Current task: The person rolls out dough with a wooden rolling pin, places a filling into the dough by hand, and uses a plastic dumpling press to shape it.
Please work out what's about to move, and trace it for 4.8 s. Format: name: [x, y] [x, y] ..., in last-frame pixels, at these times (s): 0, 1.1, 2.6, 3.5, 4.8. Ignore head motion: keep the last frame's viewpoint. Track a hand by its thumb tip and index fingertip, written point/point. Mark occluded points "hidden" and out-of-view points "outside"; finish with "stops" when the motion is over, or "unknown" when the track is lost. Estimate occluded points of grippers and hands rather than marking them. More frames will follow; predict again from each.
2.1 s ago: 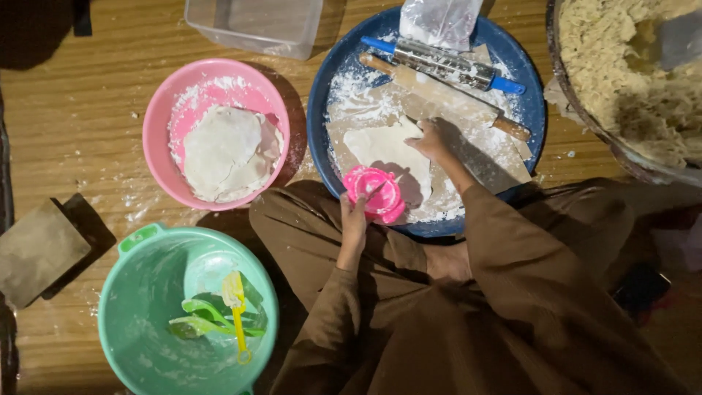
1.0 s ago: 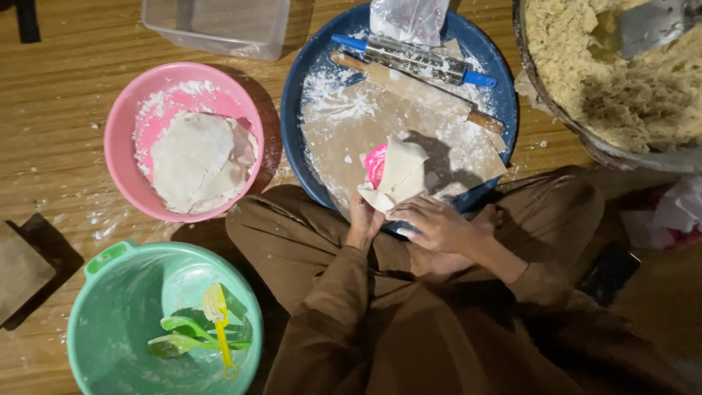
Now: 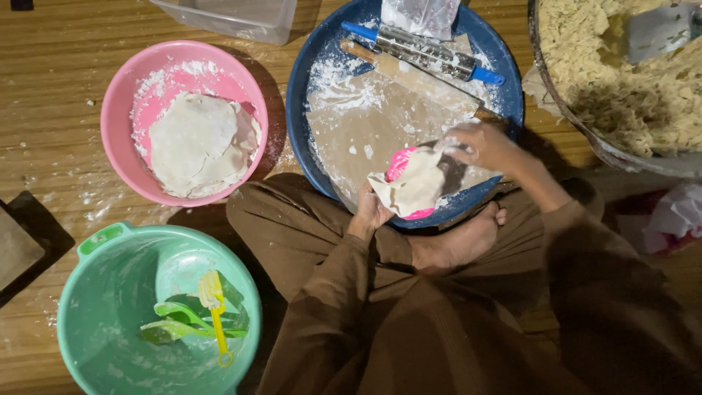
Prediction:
pink plastic dumpling press: [404, 173] [425, 181] hidden hidden hidden
rolled white dough sheet: [415, 183] [391, 165] [408, 168] [413, 173] [399, 175]
left hand: [381, 174]/[404, 173] [365, 175]/[383, 161] [375, 189]/[384, 166] [375, 192]/[384, 167] [366, 173]/[383, 166]
right hand: [451, 151]/[441, 141] [451, 146]/[446, 146] [439, 170]/[453, 157] [444, 181]/[466, 160] [402, 215]/[409, 188]

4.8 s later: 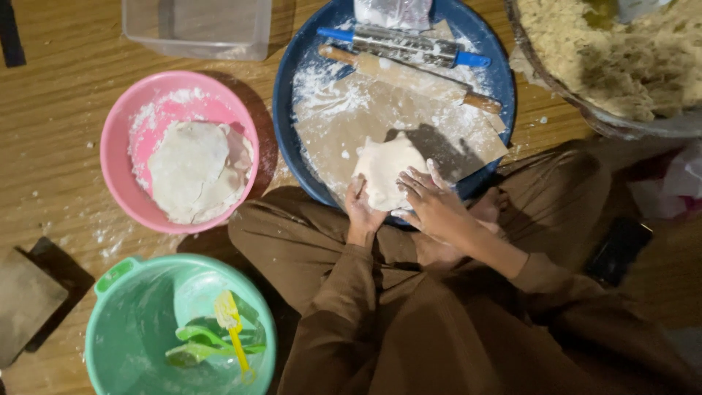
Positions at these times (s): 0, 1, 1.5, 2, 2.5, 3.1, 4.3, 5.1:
pink plastic dumpling press: hidden [430, 175] [431, 174] [432, 181] hidden hidden hidden [441, 196]
rolled white dough sheet: [389, 172] [399, 167] [398, 167] [400, 170] [401, 176] [403, 178] [412, 178] [411, 177]
portion of yellow shredded filling: hidden hidden hidden [464, 141] [404, 177] [408, 180] [413, 177] [412, 176]
left hand: [356, 176]/[373, 166] [364, 169]/[373, 165] [365, 168]/[372, 162] [365, 171]/[376, 167] [374, 168]/[386, 163] [376, 171]/[386, 166] [381, 173]/[397, 165] [380, 172]/[391, 168]
right hand: [396, 213]/[399, 186] [616, 84]/[640, 55] [653, 61]/[689, 16] [469, 148]/[469, 139] [410, 171]/[407, 165] [415, 180]/[414, 172] [651, 97]/[659, 100] [654, 96]/[665, 97]

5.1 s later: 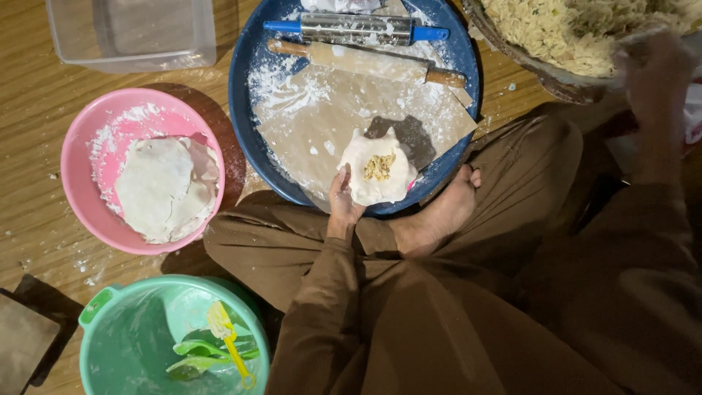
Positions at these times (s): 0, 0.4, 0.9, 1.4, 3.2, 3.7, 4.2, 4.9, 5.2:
rolled white dough sheet: [377, 169] [375, 166] [375, 168] [373, 168] [374, 170] [372, 176] [358, 177] [363, 178] [365, 179]
portion of yellow shredded filling: [378, 168] [376, 165] [376, 165] [375, 166] [375, 168] [374, 177] [359, 174] [365, 177] [367, 178]
left hand: [345, 169]/[356, 163] [344, 169]/[352, 165] [344, 170]/[354, 163] [345, 169]/[356, 162] [343, 171]/[356, 161] [343, 170]/[358, 163] [325, 173]/[345, 161] [326, 180]/[345, 171] [327, 180]/[345, 169]
right hand: [617, 51]/[629, 51] [608, 61]/[622, 66] [644, 80]/[636, 72] [612, 72]/[616, 72] [641, 61]/[616, 62] [386, 176]/[382, 173] [367, 200]/[367, 169] [376, 197]/[375, 183] [387, 188]/[382, 177]

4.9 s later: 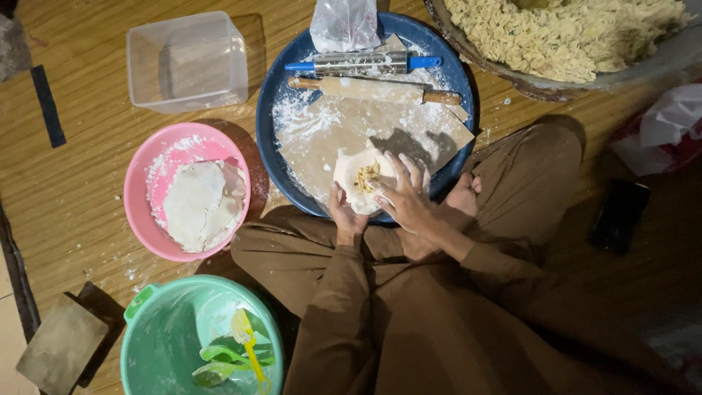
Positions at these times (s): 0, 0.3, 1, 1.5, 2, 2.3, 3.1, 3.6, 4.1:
pink plastic dumpling press: hidden hidden [395, 176] [398, 178] [400, 181] [399, 177] [388, 181] [381, 183] [376, 165]
rolled white dough sheet: [365, 179] [367, 180] [363, 175] [366, 176] [367, 176] [366, 174] [371, 175] [377, 184] [375, 159]
left hand: [333, 182]/[350, 174] [334, 182]/[351, 173] [329, 183]/[345, 171] [331, 183]/[350, 171] [326, 182]/[351, 167] [324, 184]/[353, 168] [349, 174]/[365, 168] [373, 176]/[375, 171] [386, 188]/[382, 156]
right hand: [376, 195]/[375, 182] [385, 186]/[381, 176] [431, 155]/[419, 153] [390, 179]/[384, 165] [422, 158]/[412, 160] [401, 190]/[394, 175] [396, 163]/[396, 160] [390, 177]/[392, 169] [381, 171]/[384, 169]

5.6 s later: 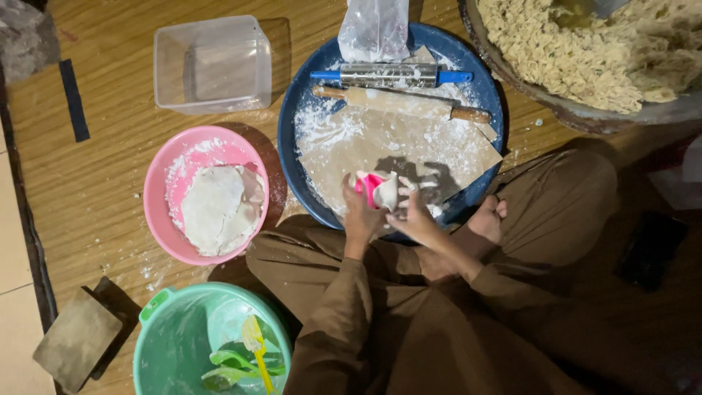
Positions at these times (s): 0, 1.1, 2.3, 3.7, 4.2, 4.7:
pink plastic dumpling press: [371, 189] [378, 193] [382, 185] [385, 193] [388, 192] [404, 191]
rolled white dough sheet: [385, 191] [373, 181] [383, 170] [391, 177] [393, 176] [397, 184]
left hand: [392, 205]/[353, 172] [389, 208]/[353, 177] [399, 206]/[371, 185] [398, 203]/[377, 188] [396, 197]/[380, 186] [417, 197]/[398, 187]
right hand: [384, 220]/[404, 176] [409, 170]/[416, 156] [383, 161]/[387, 147] [392, 199]/[398, 188] [400, 194]/[404, 187] [412, 156]/[406, 178]

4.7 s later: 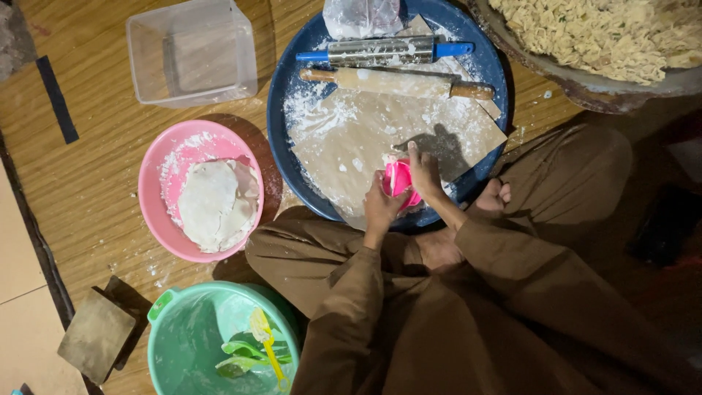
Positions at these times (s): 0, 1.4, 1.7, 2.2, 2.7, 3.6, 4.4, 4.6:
pink plastic dumpling press: [400, 182] [413, 176] [417, 176] [419, 177] [402, 177] [407, 202] stops
rolled white dough sheet: [393, 176] [411, 171] [415, 172] [417, 174] [397, 168] [399, 176] stops
left hand: [415, 188]/[395, 178] [419, 197]/[395, 185] [423, 198]/[396, 188] [423, 199]/[398, 187] [415, 193]/[392, 187] [411, 199]/[385, 176] [415, 203]/[379, 169] [414, 201]/[379, 169]
right hand: [407, 145]/[403, 168] [437, 135]/[424, 136] [431, 140]/[424, 143] [421, 145]/[421, 142] [412, 139]/[404, 151] [405, 178]/[387, 173] [396, 171]/[404, 166] [394, 175]/[395, 169]

